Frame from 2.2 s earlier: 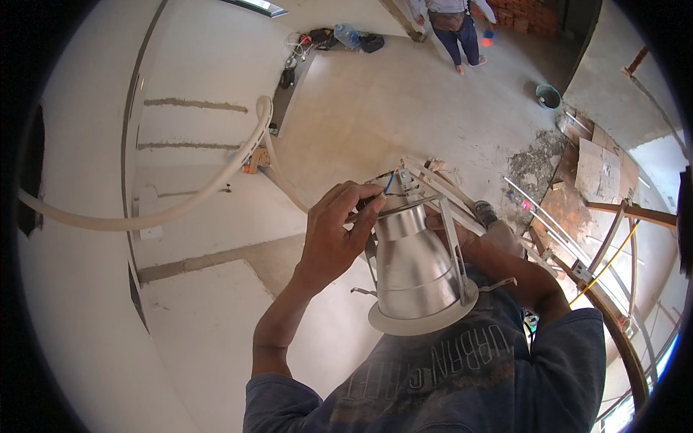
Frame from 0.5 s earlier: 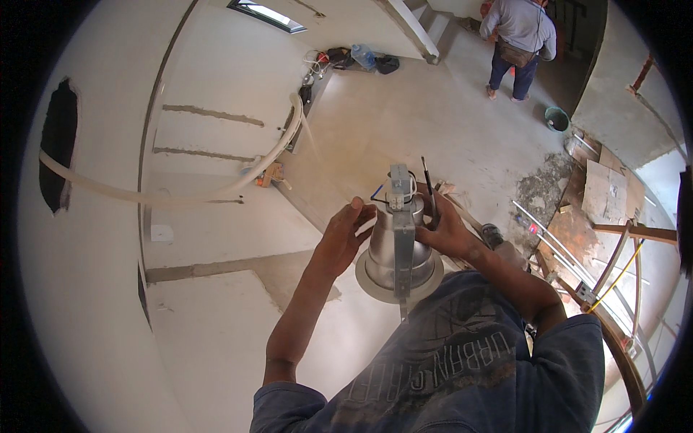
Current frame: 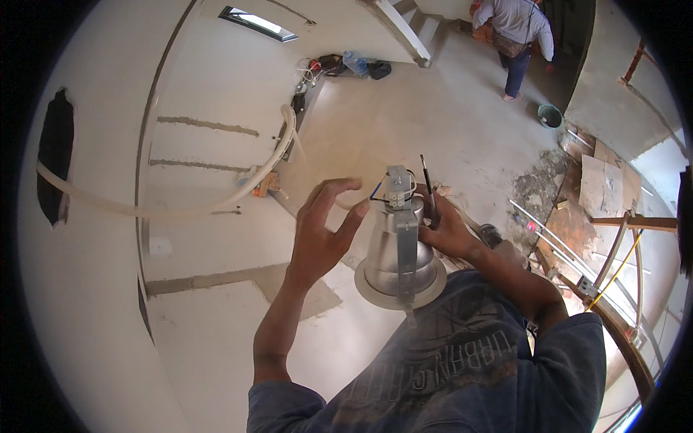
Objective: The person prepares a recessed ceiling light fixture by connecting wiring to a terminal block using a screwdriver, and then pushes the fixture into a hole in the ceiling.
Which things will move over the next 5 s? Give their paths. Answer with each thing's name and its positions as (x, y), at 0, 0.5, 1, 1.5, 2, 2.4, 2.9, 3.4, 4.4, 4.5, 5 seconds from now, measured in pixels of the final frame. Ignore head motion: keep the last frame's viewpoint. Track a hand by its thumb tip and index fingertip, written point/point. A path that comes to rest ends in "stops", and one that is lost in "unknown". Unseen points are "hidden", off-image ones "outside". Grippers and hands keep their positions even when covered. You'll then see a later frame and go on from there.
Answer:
silver recessed light fixture: (400, 247) (409, 244) (408, 242) (412, 240) (439, 222) (448, 224) (444, 242) (441, 255) (436, 261) (439, 260) (426, 252)
screwdriver with clear handle and black shaft: (429, 187) (437, 188) (439, 196) (438, 192) (462, 160) (476, 168) (451, 172) (435, 183) (428, 188) (429, 187) (427, 181)
white electrical cable: (289, 121) (276, 131) (276, 134) (271, 147) (260, 130) (276, 120) (273, 130) (295, 117) (289, 120) (290, 116) (280, 124)
left hand: (364, 205)/(356, 193) (374, 202)/(371, 188) (376, 205)/(372, 196) (373, 202)/(367, 203) (350, 196)/(349, 182) (349, 201)/(350, 186) (362, 201)/(355, 191) (385, 214)/(383, 205) (380, 218)/(380, 209) (379, 217)/(379, 208) (375, 213)/(375, 204)
right hand: (406, 230)/(405, 187) (409, 230)/(414, 186) (409, 236)/(422, 186) (413, 231)/(419, 183) (441, 197)/(439, 165) (455, 198)/(454, 168) (445, 211)/(429, 185) (437, 223)/(410, 200) (435, 229)/(409, 204) (433, 227)/(408, 205) (421, 224)/(405, 195)

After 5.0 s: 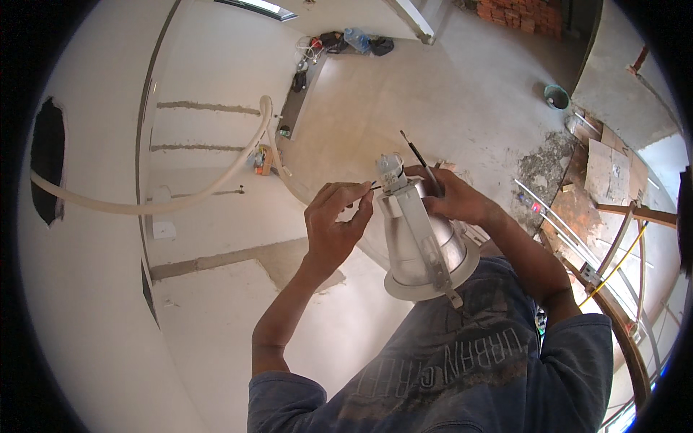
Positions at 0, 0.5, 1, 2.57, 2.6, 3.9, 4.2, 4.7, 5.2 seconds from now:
silver recessed light fixture: (420, 236) (415, 235) (412, 237) (434, 244) (434, 244) (438, 246) (441, 243) (435, 243) (409, 241)
screwdriver with clear handle and black shaft: (422, 163) (419, 166) (418, 168) (407, 159) (407, 158) (412, 168) (413, 167) (419, 164) (420, 169)
white electrical cable: (266, 110) (265, 116) (268, 110) (282, 93) (281, 92) (283, 91) (287, 80) (286, 84) (272, 105)
left hand: (367, 197)/(366, 188) (367, 197)/(365, 190) (366, 200)/(366, 193) (382, 198)/(383, 189) (382, 197)/(383, 188) (382, 197)/(383, 189) (382, 196)/(383, 186) (382, 194)/(387, 185) (369, 198)/(372, 189)
right hand: (415, 208)/(400, 177) (409, 210)/(396, 182) (409, 214)/(396, 184) (421, 210)/(396, 194) (421, 210)/(396, 194) (424, 207)/(401, 191) (425, 204)/(404, 189) (423, 206)/(401, 190) (409, 218)/(394, 190)

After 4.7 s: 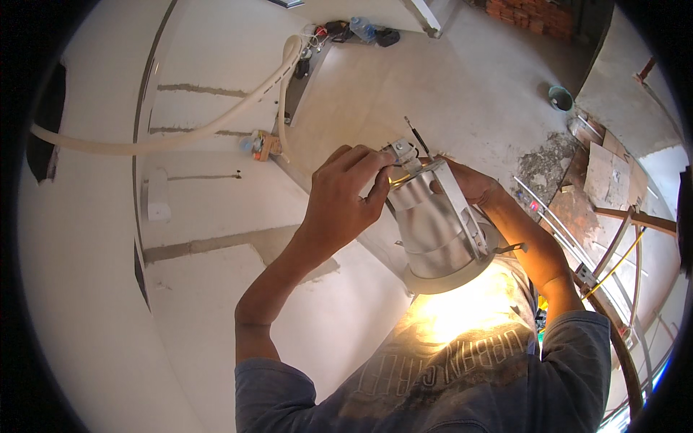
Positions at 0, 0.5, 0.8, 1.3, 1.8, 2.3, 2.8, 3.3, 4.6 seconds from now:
silver recessed light fixture: (435, 225) (408, 222) (412, 224) (408, 222) (402, 214) (406, 212) (410, 217) (408, 213) (390, 220)
white electrical cable: (291, 52) (275, 74) (276, 72) (287, 61) (282, 57) (289, 55) (286, 65) (309, 62) (283, 59)
left hand: (384, 169)/(389, 159) (370, 174)/(374, 163) (367, 179)/(371, 169) (360, 175)/(363, 168) (364, 172)/(362, 159) (364, 164)/(357, 161) (355, 162)/(384, 159) (358, 165)/(395, 163) (347, 167)/(388, 173)
right hand: (425, 187)/(402, 170) (410, 198)/(395, 170) (411, 198)/(395, 167) (407, 197)/(398, 168) (409, 197)/(405, 159) (412, 195)/(415, 168) (414, 197)/(413, 170) (417, 192)/(410, 169) (507, 248)/(503, 238)

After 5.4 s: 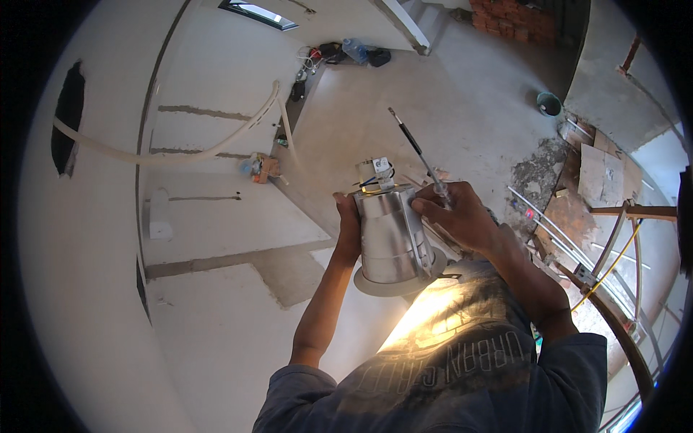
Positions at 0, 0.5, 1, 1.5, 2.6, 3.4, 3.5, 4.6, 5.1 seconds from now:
silver recessed light fixture: (392, 236) (412, 227) (415, 226) (413, 229) (410, 232) (409, 227) (409, 228) (405, 227) (403, 228)
screwdriver with clear handle and black shaft: (422, 159) (414, 161) (415, 159) (412, 164) (415, 166) (422, 158) (421, 159) (450, 198) (446, 196)
white electrical cable: (275, 92) (275, 92) (276, 93) (275, 100) (277, 104) (285, 103) (284, 105) (289, 93) (288, 91)
left hand: (333, 194)/(379, 184) (354, 184)/(363, 173) (354, 183)/(367, 171) (352, 186)/(362, 162) (357, 192)/(374, 174) (359, 199)/(373, 179) stops
right hand: (414, 204)/(416, 207) (413, 203)/(415, 212) (415, 203)/(415, 212) (413, 208)/(415, 215) (413, 205)/(420, 214) (418, 203)/(423, 200) (418, 202)/(424, 201) (484, 213)/(486, 199) (479, 212)/(480, 199)

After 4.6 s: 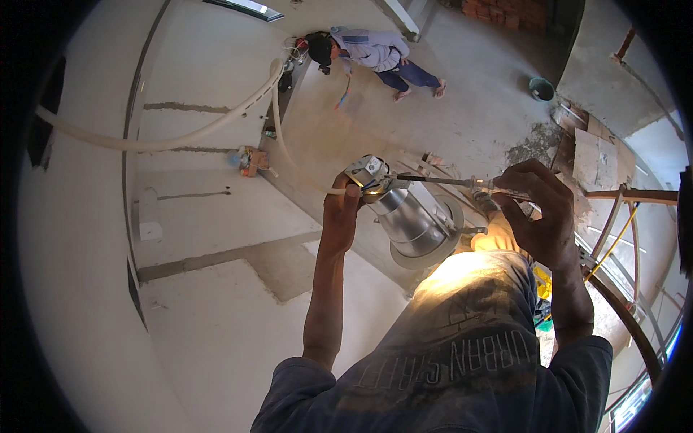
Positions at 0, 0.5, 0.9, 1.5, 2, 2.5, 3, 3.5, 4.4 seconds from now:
silver recessed light fixture: (408, 215) (406, 217) (403, 220) (405, 223) (406, 223) (406, 223) (407, 226) (407, 226) (400, 233)
screwdriver with clear handle and black shaft: (461, 183) (458, 180) (454, 181) (460, 175) (455, 177) (465, 180) (456, 185) (456, 185) (436, 191)
white electrical cable: (276, 74) (274, 71) (270, 72) (268, 71) (261, 71) stops
left hand: (354, 187)/(365, 165) (352, 186)/(365, 166) (350, 184)/(364, 168) (351, 185)/(359, 166) (349, 181)/(362, 165) (345, 184)/(359, 168) (341, 181)/(360, 170) (340, 185)/(357, 170) (335, 191)/(351, 173)
right hand: (499, 199)/(502, 184) (494, 198)/(496, 184) (494, 200)/(485, 185) (491, 190)/(488, 164) (495, 189)/(496, 173) (493, 194)/(501, 169) (495, 213)/(504, 188) (486, 202)/(497, 176) (462, 228)/(474, 203)

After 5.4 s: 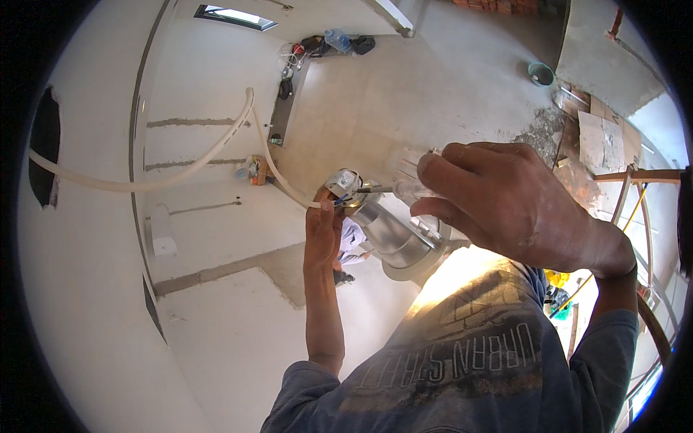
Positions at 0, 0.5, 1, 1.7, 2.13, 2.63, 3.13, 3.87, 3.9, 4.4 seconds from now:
screwdriver with clear handle and black shaft: (398, 189) (399, 185) (390, 185) (419, 182) (419, 182) (409, 192) (407, 190) (404, 185) (404, 185) (411, 183)
right hand: (438, 210)/(441, 179) (436, 200)/(436, 171) (443, 210)/(422, 188) (460, 197)/(456, 176) (461, 191)/(458, 174) (448, 217)/(443, 193) (427, 202)/(444, 179) (436, 208)/(444, 178) (439, 210)/(445, 181) (439, 197)/(450, 174)

